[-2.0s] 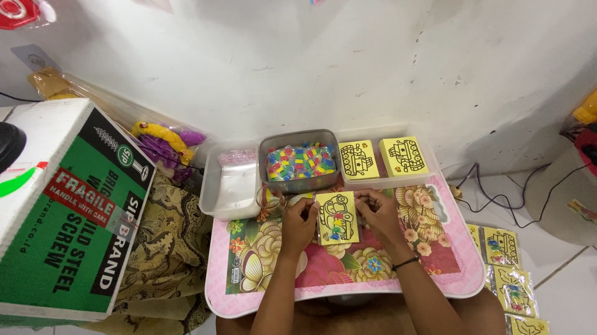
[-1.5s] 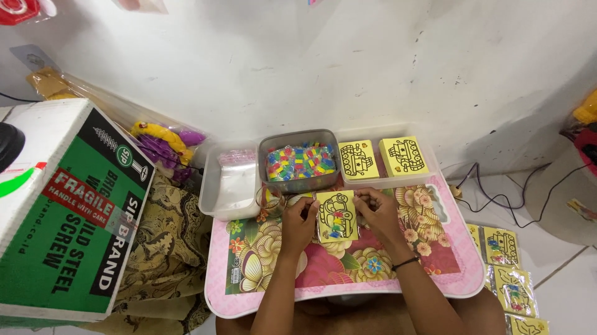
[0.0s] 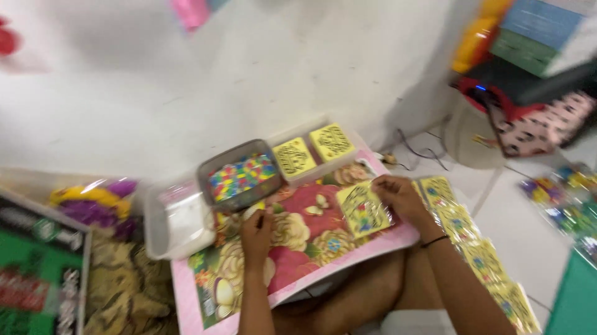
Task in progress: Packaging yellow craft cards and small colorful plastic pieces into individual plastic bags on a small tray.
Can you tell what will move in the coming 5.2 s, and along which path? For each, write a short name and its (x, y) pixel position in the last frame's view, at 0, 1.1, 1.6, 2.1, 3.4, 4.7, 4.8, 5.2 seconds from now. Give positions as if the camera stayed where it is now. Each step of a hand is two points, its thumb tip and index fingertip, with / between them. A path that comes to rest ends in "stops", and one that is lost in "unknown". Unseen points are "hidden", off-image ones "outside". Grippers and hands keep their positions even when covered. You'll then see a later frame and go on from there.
bagged yellow car card with colorful pieces: (364, 208) (510, 268) (500, 271) (509, 304) (494, 302) (489, 300) stops
left hand: (268, 213)/(273, 222) (256, 226)/(256, 236) unknown
right hand: (375, 190)/(371, 188) (526, 256)/(524, 254) (516, 261)/(516, 260) (521, 290)/(521, 291) (484, 306)/(491, 282) (483, 315)/(478, 292) stops

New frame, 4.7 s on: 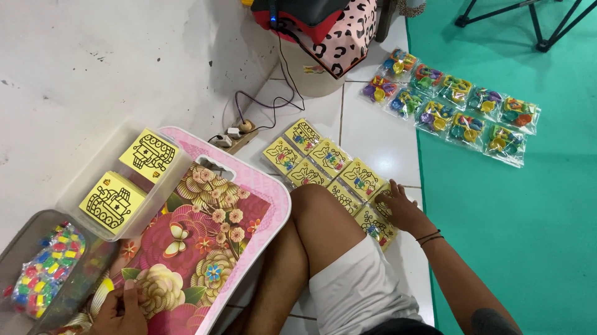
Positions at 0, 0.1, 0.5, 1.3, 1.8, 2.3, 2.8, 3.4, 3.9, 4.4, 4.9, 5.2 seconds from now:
clear plastic bag: hidden hidden hidden hidden hidden hidden hidden outside outside (104, 267) (139, 261) (139, 251)
left hand: (128, 288)/(136, 294) (129, 287)/(136, 294) (129, 286)/(137, 295) (132, 290)/(142, 294) (82, 321)/(91, 301) outside/(66, 333) outside outside outside (51, 321)/(64, 288) (113, 294)/(114, 265) (111, 293)/(103, 263)
right hand: (387, 218)/(376, 202) (387, 218)/(377, 203) (388, 220)/(377, 203) (277, 188)/(262, 169) (134, 289)/(135, 281) (133, 287)/(146, 273) (137, 254)/(155, 242) (131, 255)/(157, 240) (136, 248)/(158, 241) (147, 208)/(149, 226) (155, 230)/(159, 230) (155, 206)/(158, 208)

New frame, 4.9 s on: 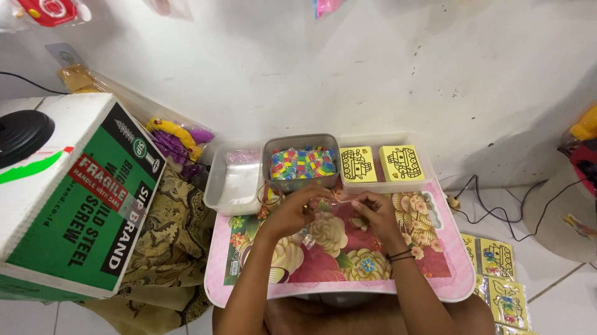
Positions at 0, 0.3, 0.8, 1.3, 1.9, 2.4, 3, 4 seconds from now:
clear plastic bag: (334, 210) (338, 204) (336, 202) (336, 200) (336, 203) (336, 203) (333, 203) (338, 195)
left hand: (313, 212)/(334, 201) (316, 212)/(319, 190) (327, 207)/(331, 212) (315, 208)/(312, 218) (321, 208)/(323, 214) (319, 204)/(325, 218) (296, 195)/(321, 209) (316, 200)/(314, 207)
right hand: (353, 202)/(352, 204) (368, 191)/(366, 193) (357, 196)/(356, 198) (360, 191)/(360, 189) (353, 200)/(350, 195) (356, 195)/(347, 198) (366, 185)/(354, 195) (386, 183)/(376, 182)

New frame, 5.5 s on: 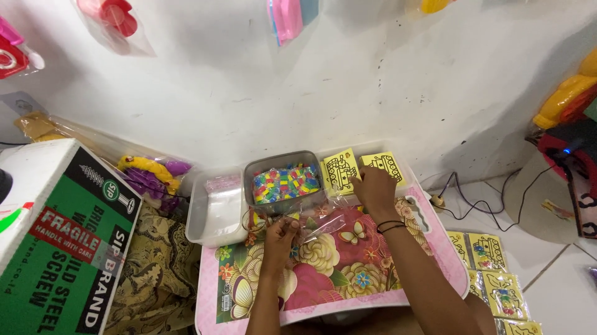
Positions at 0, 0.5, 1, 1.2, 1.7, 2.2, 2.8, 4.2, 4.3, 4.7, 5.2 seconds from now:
yellow tank picture card: (341, 171) (377, 189) (368, 207) (367, 210) (356, 218) (341, 223) (326, 225) (317, 228) (318, 228) (315, 229) (312, 227)
left hand: (296, 219)/(302, 230) (297, 221)/(302, 231) (299, 223)/(302, 231) (300, 224)/(303, 231) (304, 226)/(304, 231) (306, 229)/(306, 230) (308, 233)/(308, 233) (311, 231)/(298, 249) (311, 231)/(300, 248) (309, 235)/(310, 231) (306, 231)/(307, 227)
right hand: (353, 181)/(360, 182) (394, 184)/(395, 188) (384, 198)/(383, 200) (383, 200)/(380, 201) (367, 205)/(367, 206) (345, 221)/(351, 207) (352, 213)/(350, 210) (345, 224)/(342, 218) (346, 223)/(344, 218) (344, 225)/(341, 220) (347, 218)/(344, 217)

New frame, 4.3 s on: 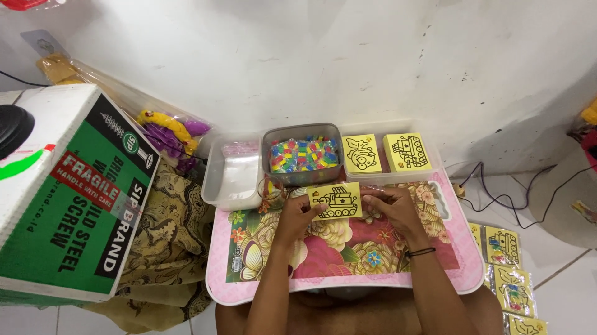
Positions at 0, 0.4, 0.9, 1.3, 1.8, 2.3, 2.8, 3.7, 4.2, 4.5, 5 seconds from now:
clear plastic bag: (343, 201) (341, 203) (338, 199) (338, 199) (340, 199) (341, 200) (335, 202) (328, 200) (331, 200) stops
small packet of colorful pieces: hidden hidden hidden hidden hidden hidden hidden hidden (296, 161) (312, 158) (359, 164)
left hand: (329, 203)/(317, 219) (325, 208)/(325, 204) (322, 203)/(323, 200) (321, 203)/(323, 199) (312, 197)/(319, 197) (314, 191)/(318, 209) (315, 190)/(312, 213) (313, 190)/(309, 210) (311, 195)/(321, 200) stops
right hand: (365, 200)/(363, 195) (362, 202)/(359, 196) (366, 195)/(362, 194) (361, 201)/(355, 194) (369, 193)/(361, 189) (393, 181)/(379, 174) (355, 161)/(354, 156) (289, 159)/(310, 174) (291, 157)/(306, 172) (312, 167)/(301, 164) (354, 166)/(356, 151)

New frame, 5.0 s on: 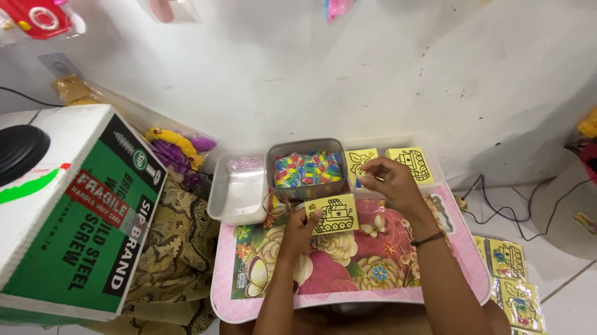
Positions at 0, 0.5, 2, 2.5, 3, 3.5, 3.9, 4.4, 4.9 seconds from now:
clear plastic bag: (340, 213) (344, 213) (346, 217) (345, 217) (344, 217) (345, 216) (342, 216) (343, 224) (345, 225)
yellow tank picture card: (331, 214) (330, 214) (334, 218) (335, 218) (334, 217) (335, 217) (334, 217) (338, 224) (339, 225)
small packet of colorful pieces: (366, 180) (395, 207) (359, 212) (363, 213) (363, 211) (358, 210) (338, 209) (334, 216) (334, 218)
left hand: (318, 210)/(326, 213) (315, 211)/(322, 212) (321, 212)/(326, 226) (324, 208)/(316, 232) (323, 210)/(324, 229) (322, 212)/(326, 225) (324, 206)/(319, 230) (324, 216)/(328, 227) (326, 215)/(318, 237)
right hand: (361, 181)/(362, 167) (397, 195)/(399, 199) (376, 219)/(375, 207) (370, 221)/(371, 205) (377, 210)/(375, 211) (373, 211)/(371, 211) (355, 209)/(361, 209) (345, 214)/(352, 213) (348, 222)/(349, 216)

